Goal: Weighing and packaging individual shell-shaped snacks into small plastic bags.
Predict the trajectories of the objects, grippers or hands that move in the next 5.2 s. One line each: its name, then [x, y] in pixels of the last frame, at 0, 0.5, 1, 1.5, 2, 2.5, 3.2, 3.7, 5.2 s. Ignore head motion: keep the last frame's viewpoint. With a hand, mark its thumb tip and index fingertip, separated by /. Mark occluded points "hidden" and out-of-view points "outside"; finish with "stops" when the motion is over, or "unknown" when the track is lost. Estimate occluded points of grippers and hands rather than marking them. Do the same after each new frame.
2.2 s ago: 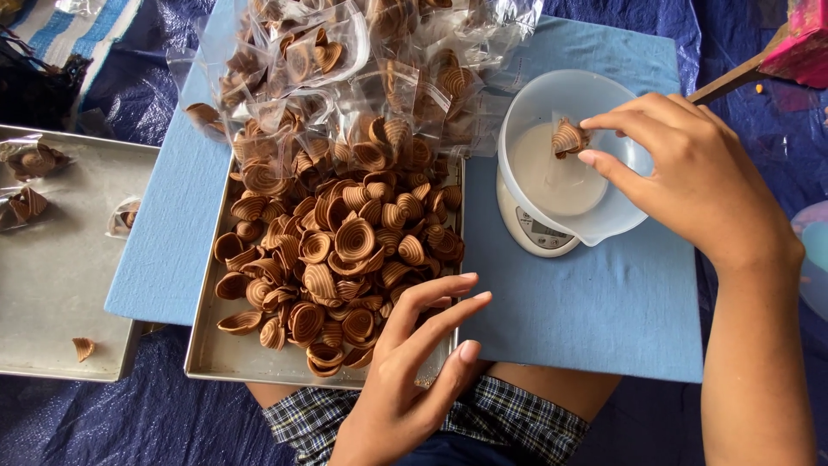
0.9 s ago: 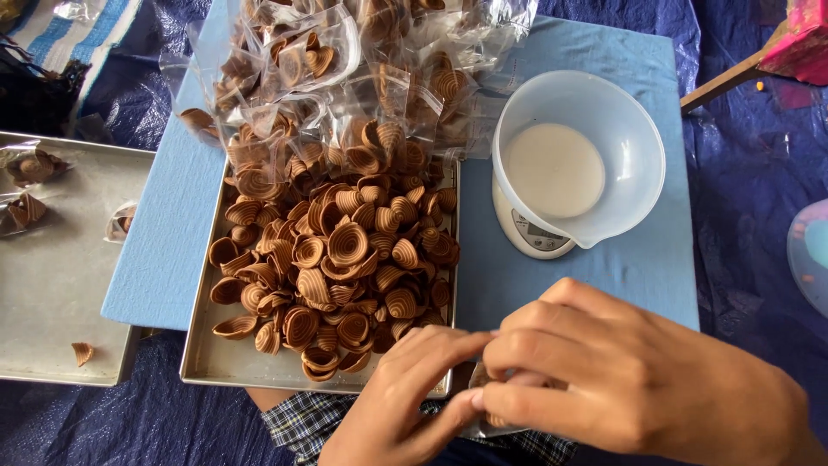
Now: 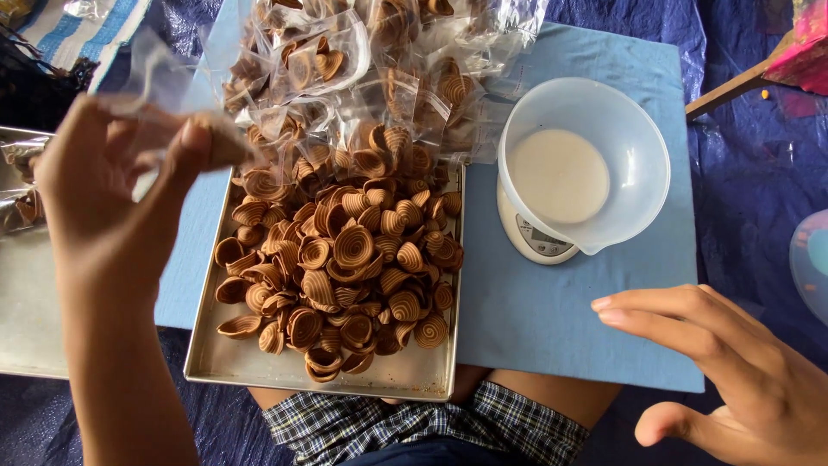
small clear bag of shell snacks: [201, 129] [234, 82] [259, 84] [264, 88] [250, 92] stops
small clear bag of shell snacks: [132, 215] [132, 215] [132, 215] [132, 215] [132, 215] [132, 215] [128, 215] [43, 184] [611, 155]
left hand: [208, 133]/[172, 124] [227, 72]/[204, 30] [262, 83]/[235, 30] [271, 89]/[236, 34] [28, 175]/[39, 169] [60, 274]/[51, 245] [125, 222]/[107, 208] [11, 188]/[6, 180] [450, 409]/[442, 399]
right hand: [630, 436]/[616, 318] [633, 422]/[625, 312] [616, 385]/[607, 299] [611, 374]/[604, 295] [615, 396]/[616, 323] [612, 401]/[612, 331] [621, 396]/[629, 323] [607, 392]/[610, 331] [599, 179]/[611, 142]

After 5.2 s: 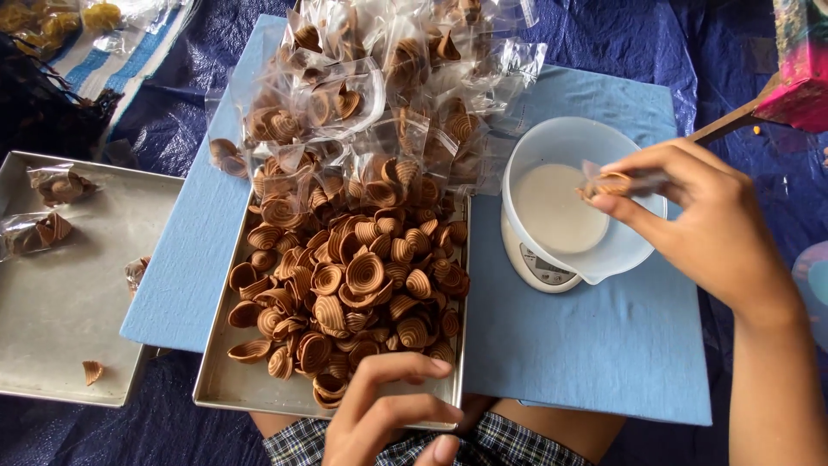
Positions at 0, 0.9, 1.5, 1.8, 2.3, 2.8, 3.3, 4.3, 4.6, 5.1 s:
small clear bag of shell snacks: [611, 185] [559, 202] [559, 202] [559, 202] [558, 202] [567, 195] [535, 377] [231, 362] [239, 364] [227, 371]
left hand: [459, 433]/[451, 422] [510, 455]/[505, 440] [515, 418]/[519, 434] unknown
right hand: [600, 208]/[611, 174] [614, 213]/[584, 194] [597, 226]/[592, 196] [599, 227]/[595, 193] [574, 225]/[574, 196] [586, 205]/[587, 192] [532, 354]/[531, 344] [493, 343]/[489, 319] [494, 343]/[490, 317] [485, 351]/[479, 312]

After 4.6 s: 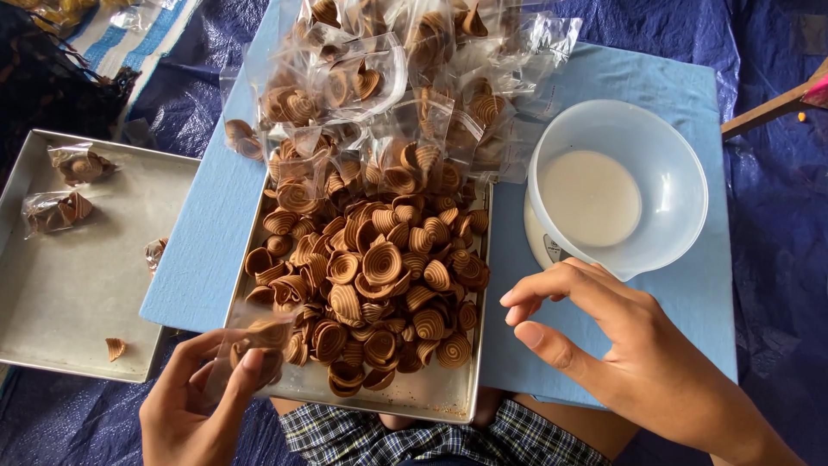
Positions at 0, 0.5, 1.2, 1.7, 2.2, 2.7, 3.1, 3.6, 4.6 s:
small clear bag of shell snacks: [256, 349] [244, 356] [382, 388] [442, 367] [450, 376] [472, 371] [654, 169] [610, 171] [592, 179]
left hand: [260, 365]/[243, 342] [253, 364]/[233, 333] [362, 407]/[356, 373] [426, 383]/[419, 366] [426, 373]/[426, 368] [445, 373]/[436, 352] [408, 377]/[430, 342] [403, 366]/[432, 352] [406, 375]/[432, 372]
right hand: [519, 340]/[515, 313] [509, 347]/[505, 307] [462, 438]/[456, 345] [485, 395]/[478, 365] [505, 393]/[511, 377] [512, 365]/[526, 348] [710, 165]/[728, 149] [635, 202]/[635, 187] [616, 191]/[618, 173]

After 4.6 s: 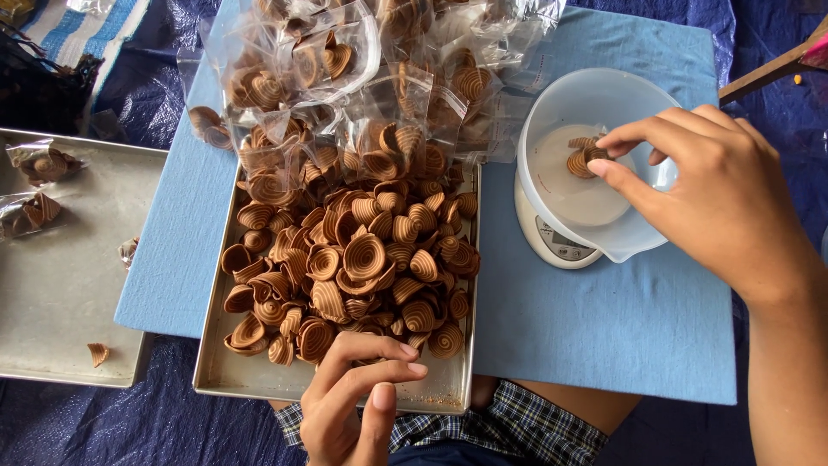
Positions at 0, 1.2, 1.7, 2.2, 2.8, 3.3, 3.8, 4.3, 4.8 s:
small clear bag of shell snacks: [585, 159] [612, 182] [496, 399] [442, 395] [151, 236] [158, 151] [204, 145] stops
left hand: [390, 381]/[420, 374] [370, 414]/[389, 395] [515, 413]/[491, 333] [476, 407]/[459, 370] [179, 258]/[148, 215] [175, 174]/[161, 144] [215, 188]/[178, 119] [19, 177]/outside [37, 220]/outside
right hand: [611, 171]/[613, 151] [657, 182]/[669, 125] [529, 396]/[522, 352] [547, 397]/[541, 340] [626, 369]/[640, 309] [630, 365]/[646, 307] [620, 367]/[631, 311] stops

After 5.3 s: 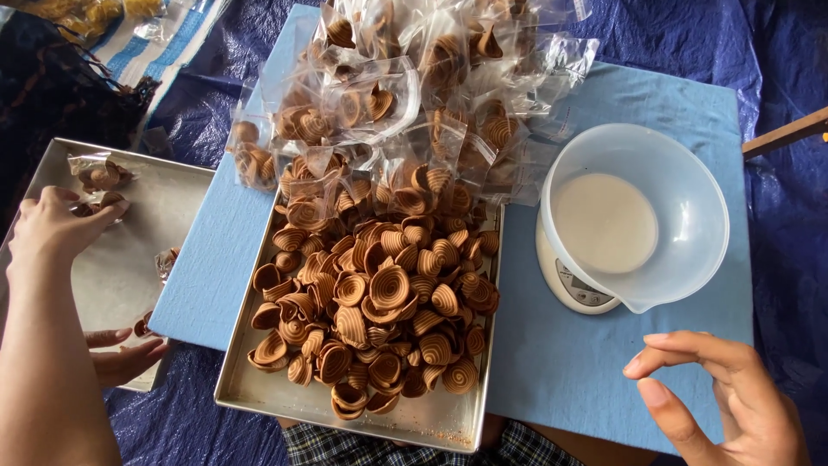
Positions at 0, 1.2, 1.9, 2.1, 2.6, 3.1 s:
small clear bag of shell snacks: [98, 205] [276, 337] [504, 430] [526, 422] [678, 249] [618, 200]
left hand: [123, 207]/[63, 201] [252, 332]/[287, 240] outside/[501, 392] outside/[532, 380] outside/[527, 377] [477, 456]/[495, 449]
right hand: [649, 399]/[664, 341] [564, 444]/[600, 382] outside outside [715, 260]/[733, 253] [646, 238]/[635, 233]

